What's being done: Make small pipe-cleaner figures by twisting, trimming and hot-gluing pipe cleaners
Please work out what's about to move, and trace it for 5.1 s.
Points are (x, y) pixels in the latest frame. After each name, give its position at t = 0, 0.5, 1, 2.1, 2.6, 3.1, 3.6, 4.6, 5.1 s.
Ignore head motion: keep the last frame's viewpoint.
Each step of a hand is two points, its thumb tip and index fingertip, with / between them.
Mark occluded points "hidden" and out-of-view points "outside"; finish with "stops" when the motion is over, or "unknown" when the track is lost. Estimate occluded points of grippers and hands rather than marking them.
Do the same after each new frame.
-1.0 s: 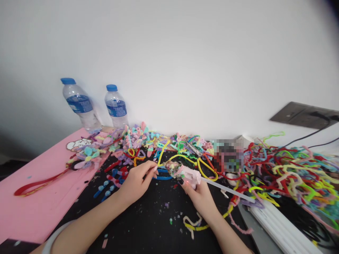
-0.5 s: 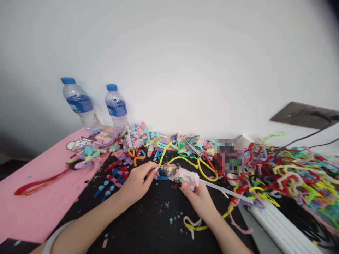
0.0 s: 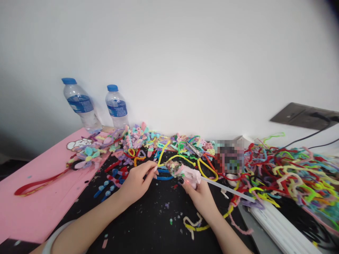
pink hot glue gun: (186, 173) (184, 176) (192, 170) (191, 170) (192, 169) (193, 169) (194, 168) (196, 168) (189, 171)
yellow pipe cleaner: (172, 158) (173, 160) (170, 158) (170, 158) (170, 158) (170, 158) (170, 158) (169, 158) (162, 142)
left hand: (155, 168)/(159, 170) (155, 169)/(159, 171) (153, 167)/(157, 168) (153, 166)/(157, 167) (152, 166)/(157, 167) (153, 166)/(157, 167) (152, 167)/(156, 167) (153, 165)/(156, 167) (145, 153)/(145, 155)
right hand: (183, 180)/(180, 177) (181, 183)/(177, 176) (186, 177)/(185, 180) (185, 177)/(185, 181) (187, 176)/(188, 184) (188, 175)/(186, 180) (189, 174)/(189, 181) (190, 172)/(195, 183) (191, 176)/(189, 168)

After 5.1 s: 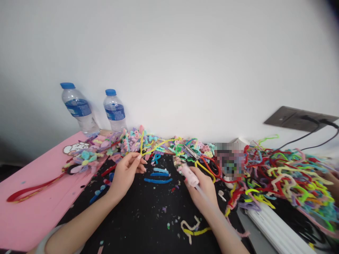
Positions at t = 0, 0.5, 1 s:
pink hot glue gun: (187, 174) (179, 175) (179, 173)
yellow pipe cleaner: (160, 145) (173, 164) (179, 181)
left hand: (143, 156)/(143, 158) (154, 167)/(155, 171) (161, 185)/(166, 177)
right hand: (188, 179)/(186, 171) (189, 179)/(190, 169) (194, 178)/(188, 184)

